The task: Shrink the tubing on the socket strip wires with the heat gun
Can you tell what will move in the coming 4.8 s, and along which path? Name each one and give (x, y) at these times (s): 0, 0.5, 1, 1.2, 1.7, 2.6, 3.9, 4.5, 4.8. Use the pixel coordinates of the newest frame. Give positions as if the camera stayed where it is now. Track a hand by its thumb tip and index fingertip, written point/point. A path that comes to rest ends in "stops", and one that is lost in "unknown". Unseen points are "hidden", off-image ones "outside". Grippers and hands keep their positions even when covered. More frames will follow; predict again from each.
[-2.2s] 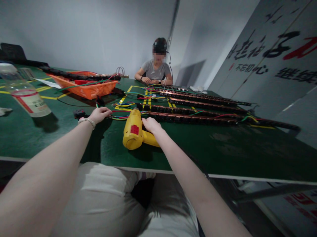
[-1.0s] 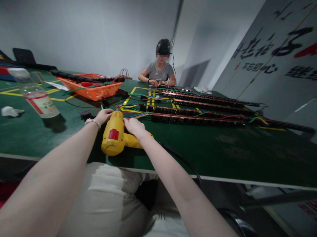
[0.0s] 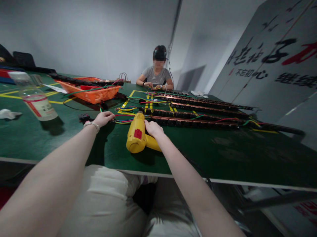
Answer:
yellow heat gun: (138, 134) (117, 137) (115, 138) (124, 137) (145, 138) (149, 141) (145, 146) (130, 150) (130, 150)
right hand: (144, 119)/(146, 126) (125, 120)/(127, 126) (124, 122)/(127, 127) (132, 122)/(134, 127) (151, 124)/(152, 130) (154, 125)/(154, 132) (136, 169)/(148, 135) (123, 179)/(132, 138) (125, 179)/(132, 138)

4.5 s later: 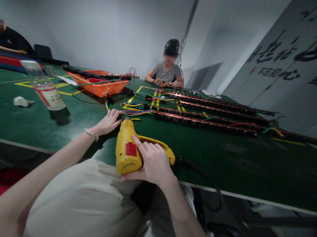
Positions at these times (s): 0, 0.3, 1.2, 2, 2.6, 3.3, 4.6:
yellow heat gun: (130, 147) (130, 148) (150, 145) (146, 146) (121, 149) (121, 148) (134, 145)
right hand: (120, 178)/(133, 135) (121, 178)/(133, 135) (143, 172)/(153, 134) (135, 172)/(152, 136) (110, 181)/(126, 137) (112, 183)/(126, 136) (126, 173)/(138, 134)

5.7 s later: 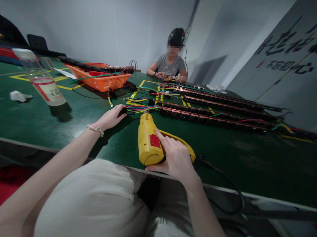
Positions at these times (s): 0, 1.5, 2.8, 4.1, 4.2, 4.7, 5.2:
yellow heat gun: (151, 140) (140, 145) (133, 144) (153, 140) (153, 140) (145, 144) (134, 147)
left hand: (127, 115)/(128, 108) (126, 116)/(127, 109) (122, 108)/(125, 108) (120, 107)/(123, 108) (121, 108)/(124, 108) (125, 112)/(128, 105) (124, 117)/(129, 108)
right hand: (144, 168)/(155, 130) (152, 160)/(157, 144) (145, 155)/(148, 149) (163, 151)/(165, 144) (164, 150)/(166, 145) (156, 155)/(159, 149) (149, 158)/(151, 150)

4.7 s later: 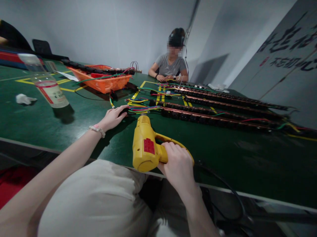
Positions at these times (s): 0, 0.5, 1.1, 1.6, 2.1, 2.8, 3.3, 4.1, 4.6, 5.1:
yellow heat gun: (147, 145) (135, 148) (160, 141) (156, 141) (134, 146) (139, 145) (152, 141) (133, 149) (149, 144) (154, 142)
right hand: (158, 156)/(161, 149) (150, 158)/(152, 151) (169, 151)/(177, 129) (166, 153)/(169, 144) (147, 159)/(150, 150) (141, 172)/(154, 147) (152, 163)/(165, 144) (132, 176)/(148, 153) (152, 167)/(163, 146) (155, 166)/(166, 145)

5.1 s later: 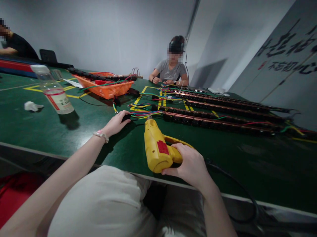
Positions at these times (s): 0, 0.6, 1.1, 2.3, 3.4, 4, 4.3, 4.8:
yellow heat gun: (158, 147) (143, 151) (156, 146) (138, 153) (153, 150) (137, 153) (144, 150) (163, 147)
right hand: (160, 171)/(170, 150) (143, 180)/(156, 155) (158, 169)/(168, 149) (137, 181)/(153, 155) (151, 172)/(167, 154) (135, 179)/(153, 155) (145, 176)/(159, 153) (163, 170)/(176, 151)

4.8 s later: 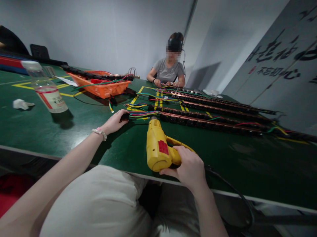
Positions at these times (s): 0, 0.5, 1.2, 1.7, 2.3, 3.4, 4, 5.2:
yellow heat gun: (158, 146) (158, 146) (132, 152) (141, 150) (158, 144) (132, 152) (150, 148) (133, 150)
right hand: (158, 168)/(171, 150) (158, 167)/(171, 151) (128, 181)/(147, 156) (141, 175)/(155, 153) (157, 167)/(171, 148) (130, 178)/(148, 154) (151, 167)/(163, 150) (130, 177)/(149, 154)

